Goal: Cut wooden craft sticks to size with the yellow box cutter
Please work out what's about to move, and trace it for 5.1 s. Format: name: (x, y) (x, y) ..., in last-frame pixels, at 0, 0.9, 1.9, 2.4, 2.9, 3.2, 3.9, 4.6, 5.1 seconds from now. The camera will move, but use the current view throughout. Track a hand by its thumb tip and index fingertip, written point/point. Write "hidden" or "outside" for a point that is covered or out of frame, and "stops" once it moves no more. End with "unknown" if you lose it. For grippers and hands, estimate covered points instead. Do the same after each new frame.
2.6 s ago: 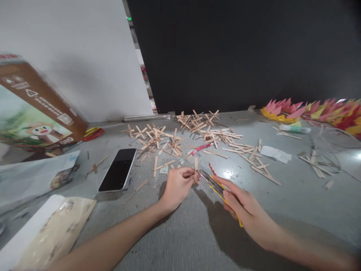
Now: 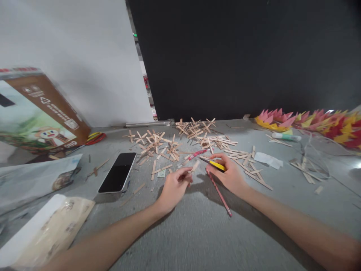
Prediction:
yellow and black box cutter: (214, 163) (204, 169) (199, 175) (199, 175) (201, 180) (202, 181) (203, 177) (204, 177) (211, 162)
wooden craft stick: (192, 169) (187, 170) (184, 169) (184, 168) (185, 169) (185, 169) (184, 169) (184, 167) (189, 166)
left hand: (193, 175)/(195, 172) (191, 168)/(190, 172) (191, 169)/(183, 165) (191, 170)/(183, 164) (189, 171)/(186, 162) (189, 171)/(187, 163) (190, 170)/(186, 163) (189, 168)/(183, 162) (194, 171)/(191, 176)
right hand: (208, 166)/(210, 160) (200, 173)/(201, 173) (208, 182)/(196, 169) (209, 183)/(195, 170) (208, 190)/(195, 173) (208, 189)/(196, 172) (206, 179)/(198, 171) (206, 174)/(199, 168) (209, 169)/(205, 162)

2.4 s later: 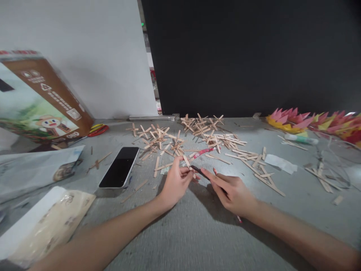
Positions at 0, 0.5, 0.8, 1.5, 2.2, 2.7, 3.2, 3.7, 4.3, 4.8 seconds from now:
yellow and black box cutter: (206, 176) (208, 181) (209, 183) (209, 178) (211, 178) (220, 162) (219, 167) (217, 169) (214, 175) (205, 178)
wooden craft stick: (190, 167) (190, 168) (190, 168) (190, 168) (190, 166) (196, 166) (203, 182) (197, 174) (186, 165) (187, 167)
left hand: (198, 169)/(189, 163) (195, 171)/(192, 161) (195, 170)/(193, 161) (196, 170)/(192, 162) (196, 167)/(189, 161) (201, 171)/(197, 176) (206, 184)/(205, 188) (198, 168)/(196, 173) (193, 164)/(188, 166) (197, 169)/(190, 160)
right hand: (216, 185)/(202, 170) (215, 192)/(202, 173) (216, 191)/(203, 173) (214, 181)/(204, 171) (214, 175)/(205, 167) (218, 171)/(213, 162) (211, 173)/(212, 173) (210, 174)/(213, 181) (214, 181)/(210, 168) (215, 186)/(202, 172)

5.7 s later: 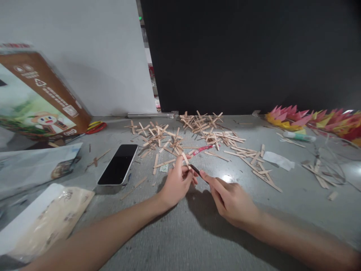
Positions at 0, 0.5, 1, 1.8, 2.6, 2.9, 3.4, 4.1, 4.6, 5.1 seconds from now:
yellow and black box cutter: (205, 178) (206, 179) (207, 180) (206, 181) (207, 181) (207, 181) (211, 180) (207, 182) (206, 181) (207, 185)
wooden craft stick: (188, 165) (189, 165) (190, 166) (190, 168) (190, 167) (191, 168) (194, 168) (192, 167) (191, 166) (193, 170)
left hand: (196, 169)/(192, 161) (197, 171)/(193, 163) (197, 172)/(195, 165) (197, 173)/(195, 167) (197, 174)/(195, 165) (195, 174)/(196, 166) (193, 176)/(199, 162) (196, 170)/(190, 154) (197, 170)/(192, 155) (198, 173)/(196, 159)
right hand: (213, 189)/(201, 173) (214, 191)/(201, 175) (215, 192)/(203, 176) (215, 192)/(202, 176) (215, 193)/(202, 177) (215, 193)/(202, 178) (226, 191)/(207, 175) (228, 203)/(204, 177) (230, 201)/(205, 175) (233, 207)/(208, 178)

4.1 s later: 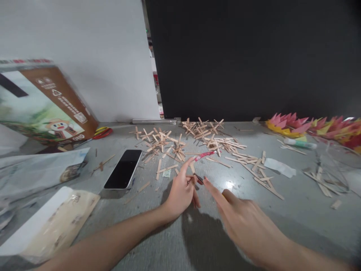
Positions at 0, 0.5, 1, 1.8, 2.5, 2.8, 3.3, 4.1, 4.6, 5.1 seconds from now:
yellow and black box cutter: (209, 187) (208, 187) (209, 191) (209, 204) (218, 165) (211, 174) (213, 175) (211, 182) (211, 182) (210, 186)
wooden craft stick: (194, 172) (193, 172) (195, 176) (190, 169) (201, 182) (196, 173) (189, 169) (188, 168) (189, 168) (190, 171)
left hand: (199, 176)/(193, 160) (199, 175)/(194, 161) (200, 179)/(198, 165) (198, 172)/(191, 163) (209, 183)/(206, 190) (202, 173)/(199, 183) (196, 168)/(191, 169) (199, 171)/(193, 165) (200, 172)/(192, 166) (198, 175)/(194, 169)
right hand: (229, 209)/(206, 183) (231, 208)/(207, 180) (234, 213)/(210, 184) (232, 226)/(206, 192) (214, 169)/(215, 172) (208, 177)/(215, 186) (211, 179)/(210, 176) (214, 187)/(204, 174) (214, 187)/(204, 174) (214, 191)/(203, 178)

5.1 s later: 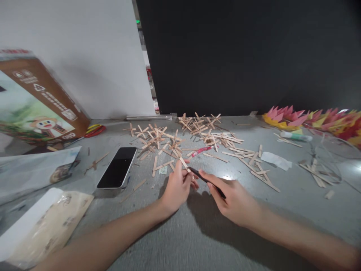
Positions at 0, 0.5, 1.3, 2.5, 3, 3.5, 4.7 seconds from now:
yellow and black box cutter: (207, 181) (208, 181) (208, 181) (208, 182) (213, 185) (222, 195) (211, 178)
wooden craft stick: (187, 167) (187, 167) (188, 169) (189, 170) (192, 173) (200, 186) (189, 168)
left hand: (195, 171)/(191, 165) (197, 171)/(191, 165) (198, 173)/(193, 166) (199, 175)/(194, 169) (198, 177)/(199, 170) (198, 187)/(207, 175) (197, 171)/(187, 155)
right hand: (211, 187)/(200, 174) (213, 187)/(200, 173) (215, 189)/(201, 175) (216, 191)/(202, 176) (221, 192)/(204, 176) (237, 204)/(214, 187) (215, 183)/(203, 173)

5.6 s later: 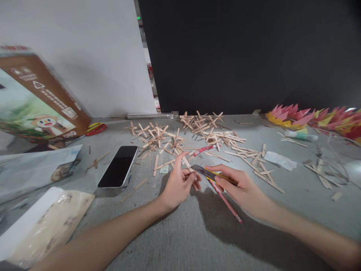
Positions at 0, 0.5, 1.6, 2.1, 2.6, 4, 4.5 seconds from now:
yellow and black box cutter: (214, 175) (223, 168) (226, 187) (227, 189) (221, 188) (221, 188) (215, 184)
wooden craft stick: (190, 168) (199, 175) (207, 191) stops
left hand: (198, 171)/(189, 155) (205, 180)/(201, 159) (213, 201)/(208, 183) (212, 201)/(208, 184) (216, 201)/(206, 185) stops
right hand: (216, 178)/(207, 170) (226, 171)/(214, 159) (230, 187)/(213, 181) (230, 189)/(215, 186) (227, 192)/(221, 191) (229, 191)/(227, 190) (223, 189)/(226, 191)

